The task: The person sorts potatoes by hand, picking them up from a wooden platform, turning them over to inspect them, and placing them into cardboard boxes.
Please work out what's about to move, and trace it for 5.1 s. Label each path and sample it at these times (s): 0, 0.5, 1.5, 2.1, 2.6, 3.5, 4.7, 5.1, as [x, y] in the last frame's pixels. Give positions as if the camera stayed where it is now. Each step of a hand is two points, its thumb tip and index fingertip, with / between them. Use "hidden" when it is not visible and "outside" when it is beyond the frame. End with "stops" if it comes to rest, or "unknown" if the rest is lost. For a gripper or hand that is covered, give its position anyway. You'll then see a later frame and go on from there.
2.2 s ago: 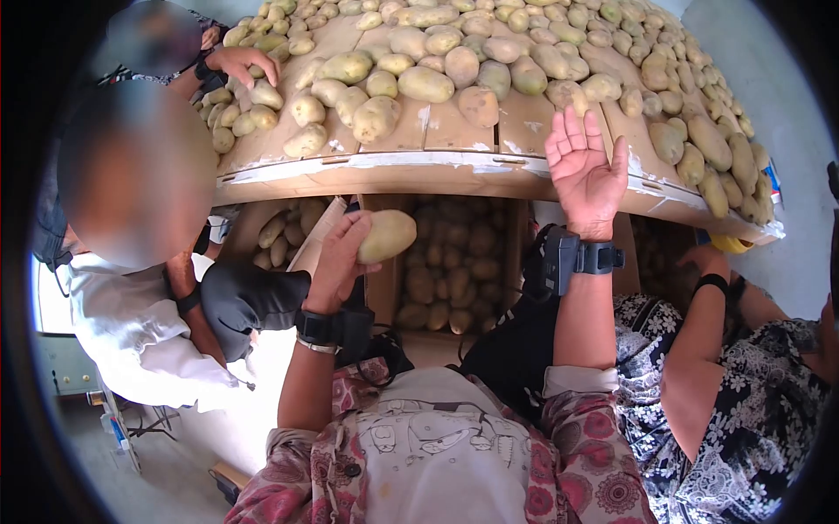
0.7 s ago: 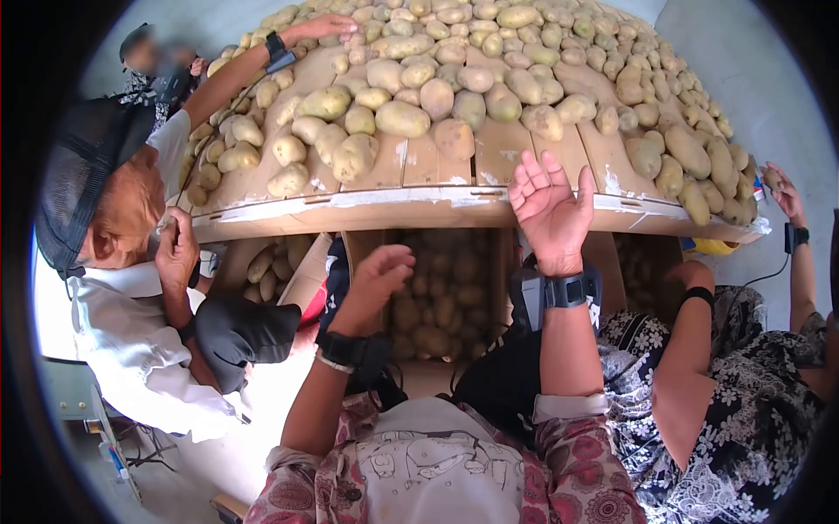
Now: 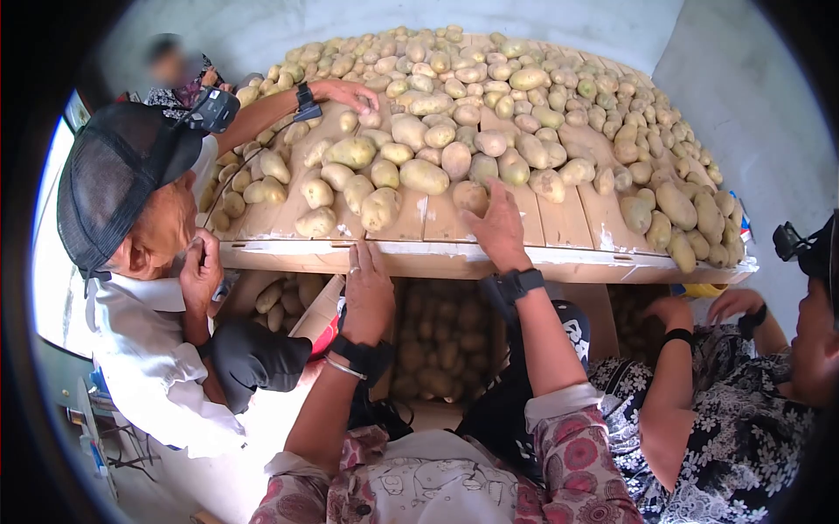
tan potato with dark marks: [471, 198] [485, 223] [454, 302] [460, 310] [447, 300] [457, 304] [483, 263] [475, 265]
left hand: [383, 280]/[369, 245] [388, 285]/[369, 245] [466, 326]/[452, 277] [475, 334]/[470, 286] [463, 326]/[455, 282] [427, 288]/[455, 285] [291, 274]/[404, 233] [396, 297]/[390, 296]
right hand: [466, 214]/[488, 183] [504, 207]/[474, 203] [468, 262]/[447, 280] [477, 259]/[452, 288] [476, 260]/[435, 277] [486, 264]/[444, 285] [513, 240]/[483, 243] [505, 242]/[478, 245]

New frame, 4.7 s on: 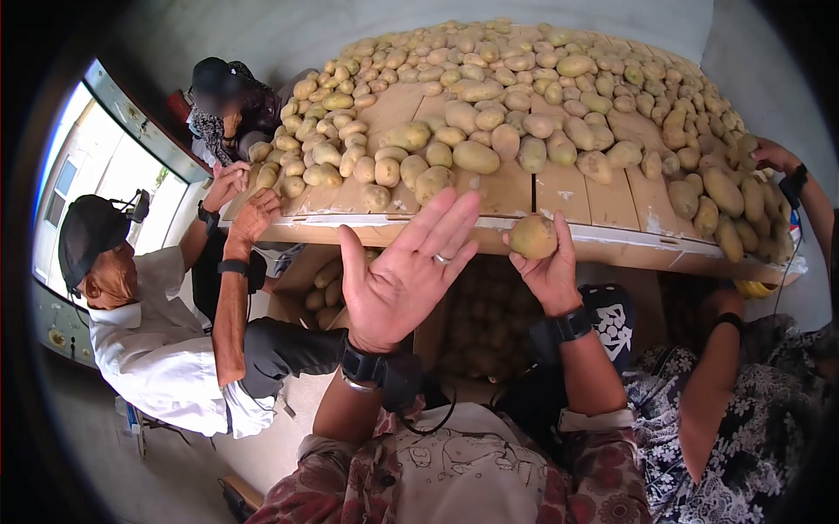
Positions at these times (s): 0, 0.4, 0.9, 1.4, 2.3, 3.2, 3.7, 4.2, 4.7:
tan potato with dark marks: [532, 237] [524, 239] [520, 240] [513, 241] [509, 241] [504, 243] [495, 249] [509, 244] [477, 284]
left hand: [338, 222]/[449, 189] [439, 248]/[434, 249] outside/[379, 517] outside/[397, 506] [411, 506]/[433, 481] outside/[576, 495] [375, 372]/[395, 296] [448, 253]/[450, 224] [460, 259]/[482, 268]
right hand: [561, 213]/[532, 215] [552, 214]/[526, 217] [546, 216]/[519, 219] [538, 215]/[511, 220] [534, 217]/[507, 220] [526, 217]/[507, 220] [512, 225]/[500, 227] [532, 219]/[512, 224] [477, 259]/[471, 267]

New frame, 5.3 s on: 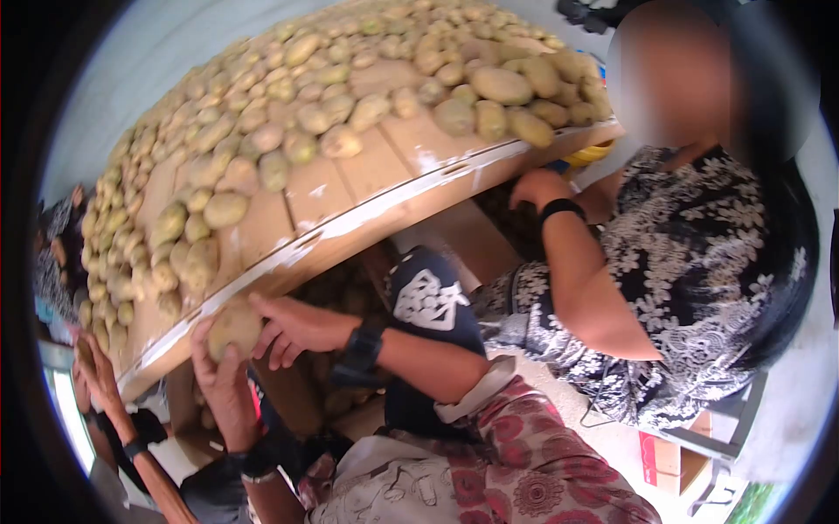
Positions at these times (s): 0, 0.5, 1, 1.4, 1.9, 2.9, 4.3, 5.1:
tan potato with dark marks: [233, 331] [277, 314] hidden hidden hidden hidden hidden hidden
large lumpy yellow potato: [201, 262] [201, 262] [201, 262] [201, 262] [201, 262] [251, 275] [274, 348] [281, 345]
left hand: [232, 345]/[217, 315] [219, 354]/[220, 336] [216, 349]/[217, 333] [224, 343]/[225, 329] [209, 300]/[183, 285] [214, 276]/[226, 275] [260, 342]/[268, 340] [284, 352]/[272, 337]
right hand: [258, 289]/[250, 326] [265, 294]/[255, 291] [279, 310]/[286, 316] [271, 294]/[271, 298] [264, 284]/[259, 287] [263, 276]/[261, 254] [261, 306]/[274, 334] [271, 295]/[278, 328]

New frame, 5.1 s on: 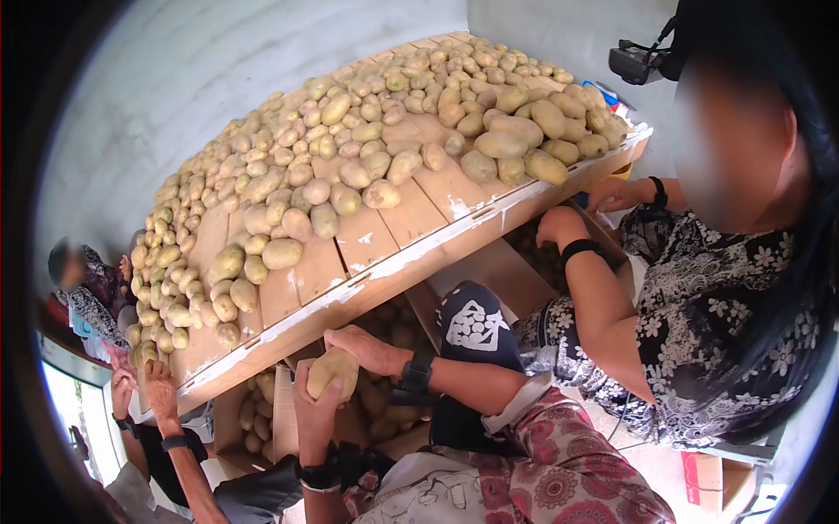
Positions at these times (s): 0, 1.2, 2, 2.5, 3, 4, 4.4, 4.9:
large lumpy yellow potato: [333, 375] [315, 390] [406, 412] hidden hidden hidden hidden hidden
pinkish oval potato: [296, 224] [296, 224] [296, 224] [296, 224] [296, 224] [291, 227] [292, 247] [295, 282]
grey-green potato: [324, 220] [324, 220] [324, 220] [324, 220] [324, 220] [317, 234] [310, 238] [300, 244]
left hand: [337, 379]/[327, 367] [317, 397]/[312, 384] [403, 423]/[401, 421] [272, 356]/[257, 341] [292, 330]/[270, 307] [296, 330]/[273, 306] [299, 327]/[278, 303] unknown
right hand: [326, 333]/[332, 360] [320, 315]/[321, 345] [360, 267]/[330, 301] [352, 276]/[326, 309] [333, 292]/[325, 306] [275, 247]/[294, 215] [285, 269]/[290, 238] [301, 305]/[297, 272]

